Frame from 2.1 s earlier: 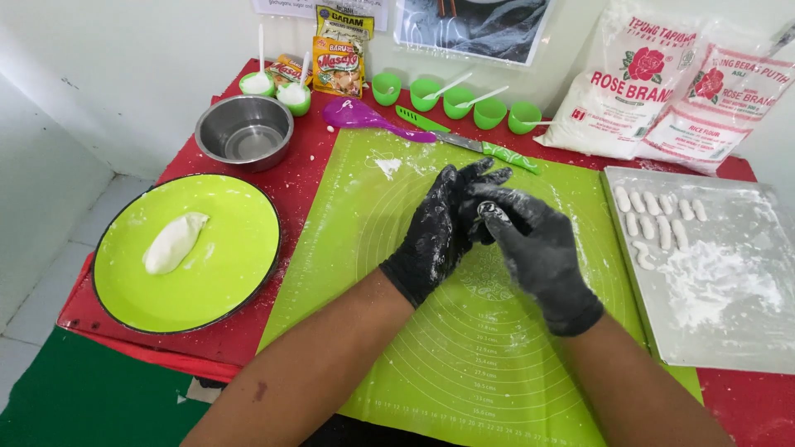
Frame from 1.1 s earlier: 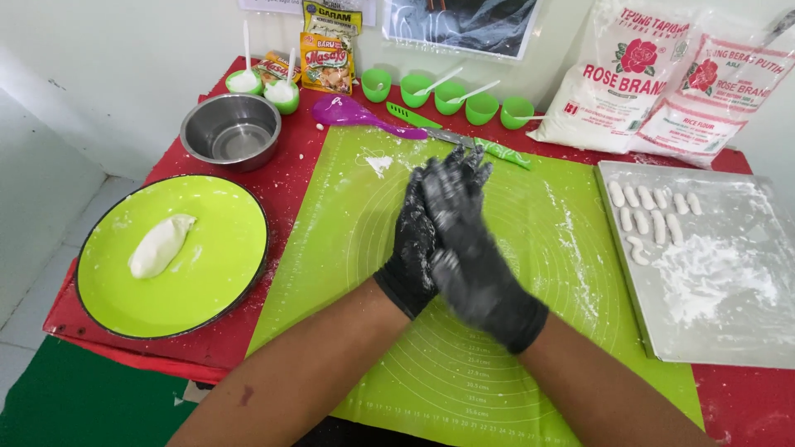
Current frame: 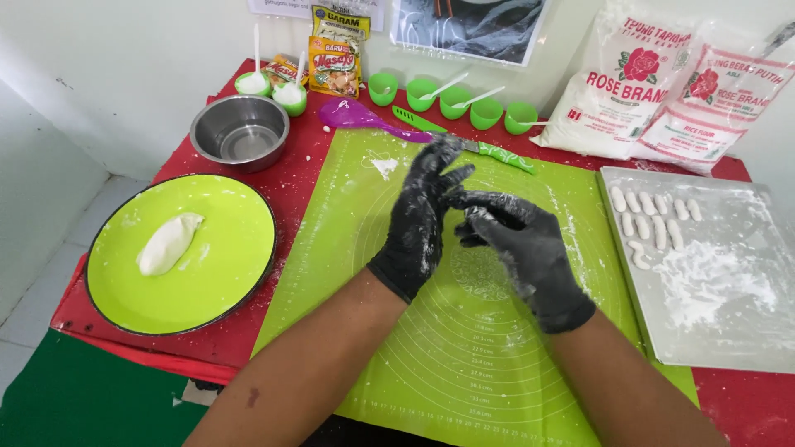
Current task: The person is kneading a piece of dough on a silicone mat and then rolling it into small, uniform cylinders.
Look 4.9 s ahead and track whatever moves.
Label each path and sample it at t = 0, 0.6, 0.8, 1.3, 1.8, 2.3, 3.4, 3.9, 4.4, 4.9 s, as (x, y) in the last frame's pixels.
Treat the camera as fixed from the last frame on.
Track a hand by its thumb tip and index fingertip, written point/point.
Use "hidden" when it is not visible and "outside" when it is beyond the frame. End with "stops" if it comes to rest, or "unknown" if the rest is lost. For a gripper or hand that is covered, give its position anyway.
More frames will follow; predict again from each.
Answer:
small white dough cylinder: hidden (514, 190) (512, 196) (512, 194) (512, 194) (475, 231) (467, 219) (464, 224) (466, 230) (474, 238)
left hand: (423, 162)/(441, 138) (475, 176)/(495, 169) (497, 186)/(500, 177) (503, 190)/(500, 184) (493, 194)/(495, 176) (405, 133)/(431, 122) (421, 136)/(440, 121) stops
right hand: (454, 221)/(465, 198) (502, 198)/(516, 173) (502, 200)/(514, 177) (506, 202)/(517, 182) (504, 200)/(517, 174) (471, 241)/(467, 221) (475, 222)/(465, 207) (458, 234)/(454, 219) (471, 234)/(459, 211) (499, 240)/(473, 225)

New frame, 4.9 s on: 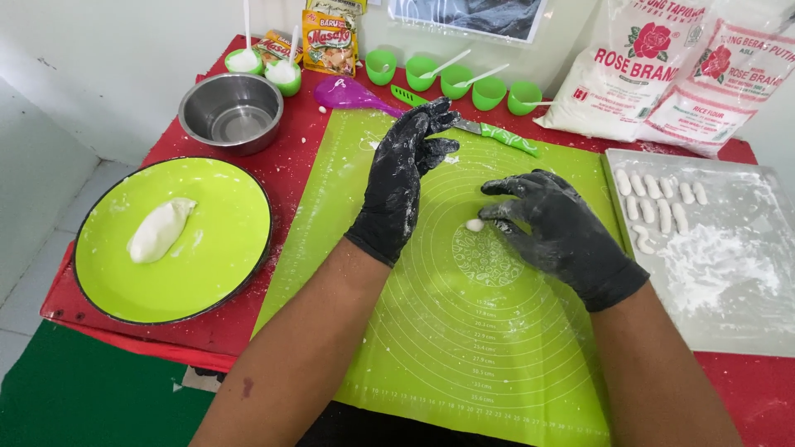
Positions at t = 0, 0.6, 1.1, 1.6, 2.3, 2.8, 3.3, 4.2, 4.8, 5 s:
small white dough cylinder: (475, 225) (481, 240) (477, 233) (472, 227) (471, 223) (475, 218) hidden hidden (441, 203) (453, 217)
left hand: (422, 120)/(444, 104) (423, 120)/(445, 104) (422, 120)/(445, 104) (421, 121)/(444, 105) (464, 139)/(467, 112) (450, 253)/(443, 187) (411, 306)/(396, 238) (406, 301)/(388, 235) stops
right hand: (499, 227)/(473, 211) (489, 242)/(470, 217) (481, 231)/(468, 205) (478, 232)/(466, 205) (476, 225)/(469, 192) (499, 209)/(479, 186) (458, 259)/(448, 204) (436, 263)/(427, 199) (407, 142)/(383, 105) (436, 242)/(418, 188)

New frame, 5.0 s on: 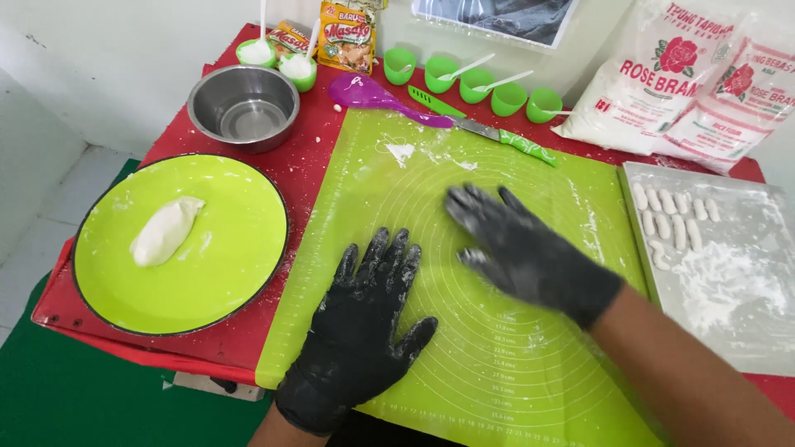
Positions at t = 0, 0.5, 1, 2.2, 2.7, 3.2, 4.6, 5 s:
small white dough cylinder: (482, 231) (515, 271) (515, 271) (515, 271) (480, 241) (447, 212) hidden (444, 220)
right hand: (460, 255)/(443, 198) (550, 326)/(547, 273) (440, 236)/(425, 179) (545, 339)/(542, 274) (430, 240)/(415, 180) (396, 147)/(374, 104) (415, 219)/(407, 161) (394, 137)/(373, 98)

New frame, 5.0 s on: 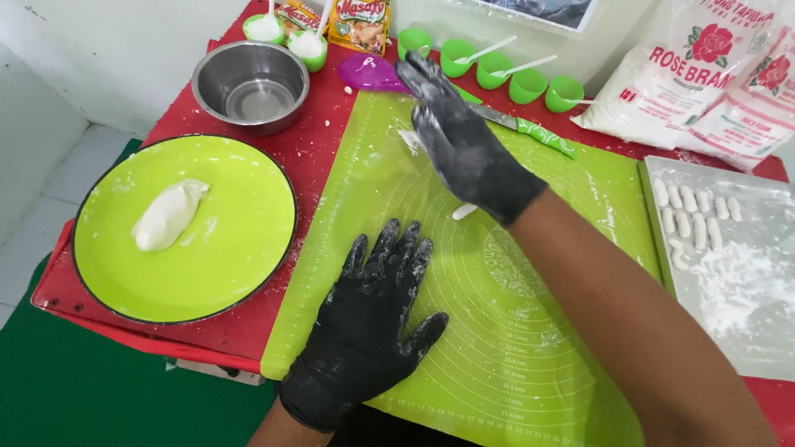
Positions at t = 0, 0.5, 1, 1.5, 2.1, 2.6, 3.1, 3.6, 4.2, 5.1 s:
small white dough cylinder: (465, 211) (504, 257) (517, 272) hidden hidden (511, 254) (507, 261) (521, 267) (525, 273) (658, 228)
right hand: (415, 120)/(394, 78) (527, 344)/(510, 279) (535, 346)/(530, 270) (424, 234)/(412, 174) (424, 226)/(402, 173) (582, 301)/(575, 283) (520, 268)/(486, 243) (527, 275)/(511, 266) (536, 280)/(509, 266) (660, 239)/(653, 223)

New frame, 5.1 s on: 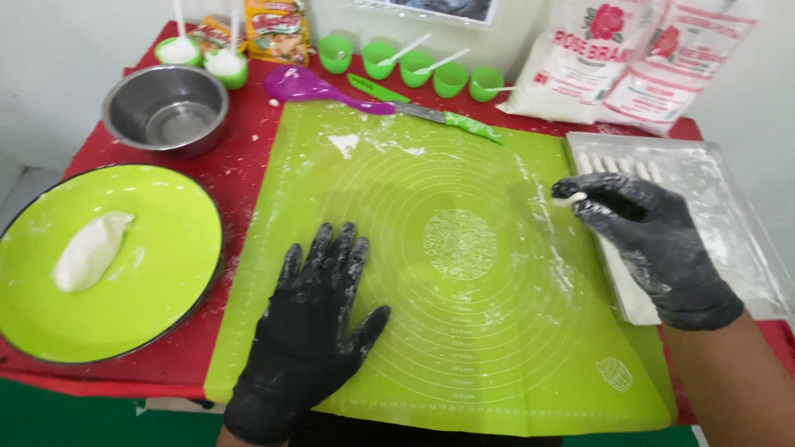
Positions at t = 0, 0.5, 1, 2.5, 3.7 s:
small white dough cylinder: (573, 199) (648, 220) (630, 233) (624, 225) hidden
left hand: (383, 309)/(361, 241) (385, 308)/(367, 244) (384, 309)/(366, 243) (385, 308)/(367, 244) (377, 317)/(343, 256)
right hand: (575, 209)/(568, 195) (651, 233)/(656, 209) (640, 228)/(640, 209) (637, 217)/(640, 198) (336, 247)/(297, 215)

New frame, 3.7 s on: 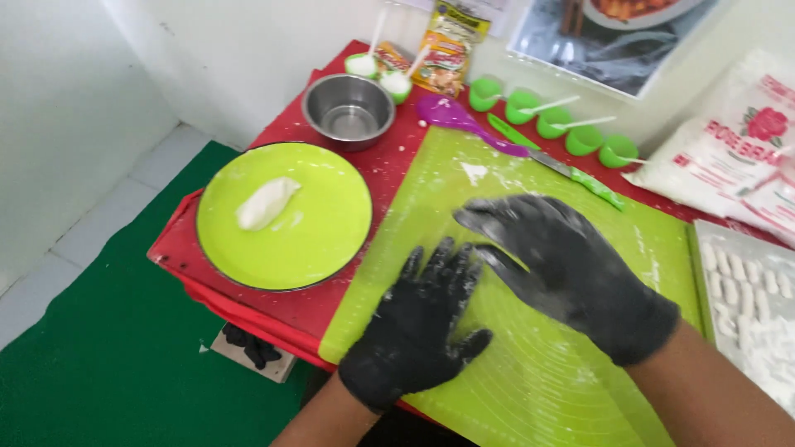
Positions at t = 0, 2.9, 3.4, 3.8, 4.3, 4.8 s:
large white dough lump: (267, 204) (281, 205) (295, 202) stops
small white dough bit: hidden (303, 173) (318, 167) (321, 147) (344, 144) (570, 261)
right hand: (479, 255)/(458, 218) (300, 169)/(293, 158) (305, 167)/(303, 153) (311, 147)/(306, 134) (349, 159)/(334, 134) (578, 258)/(559, 246)

